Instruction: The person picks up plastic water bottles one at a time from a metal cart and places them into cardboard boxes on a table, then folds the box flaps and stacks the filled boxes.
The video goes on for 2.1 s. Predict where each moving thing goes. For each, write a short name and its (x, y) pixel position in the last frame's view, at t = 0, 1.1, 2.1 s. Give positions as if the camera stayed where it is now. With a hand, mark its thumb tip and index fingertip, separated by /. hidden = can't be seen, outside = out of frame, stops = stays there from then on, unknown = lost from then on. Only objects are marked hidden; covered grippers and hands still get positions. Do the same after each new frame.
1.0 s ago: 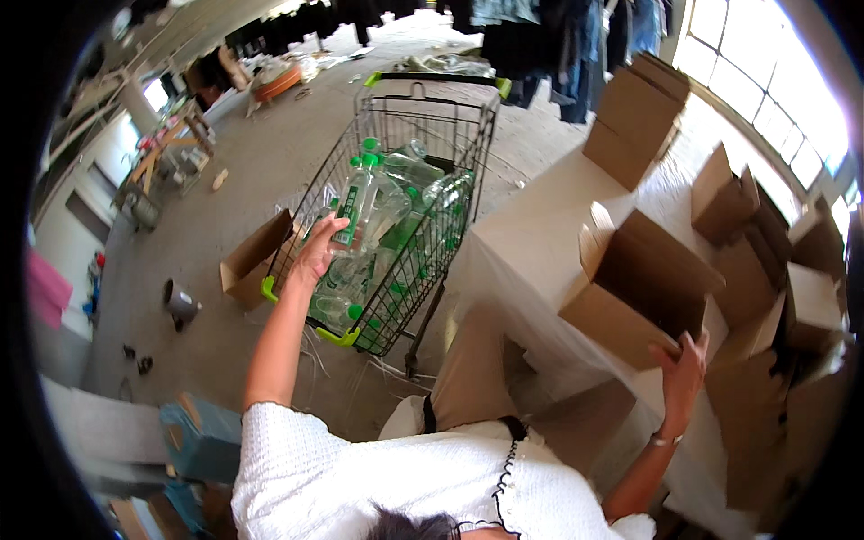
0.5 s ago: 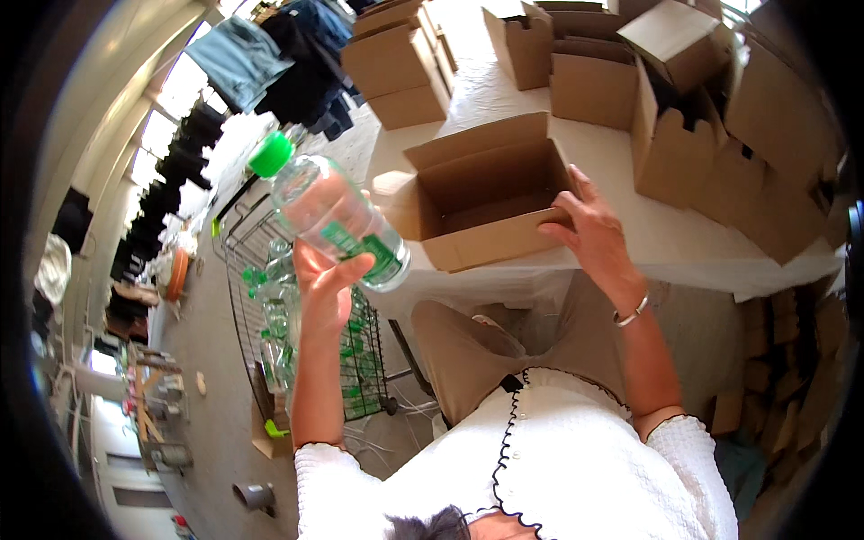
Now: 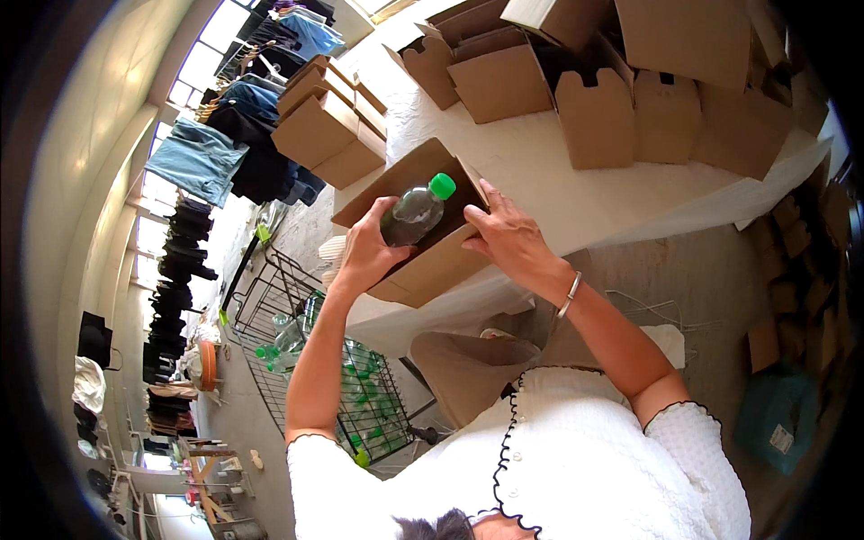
open brown cardboard box: (416, 235) (431, 228) (441, 223)
left hand: (412, 248)/(397, 201) (335, 316)/(325, 309) (412, 298)/(390, 265)
right hand: (470, 240)/(477, 219) (540, 205)/(528, 198) (450, 161)/(450, 144)

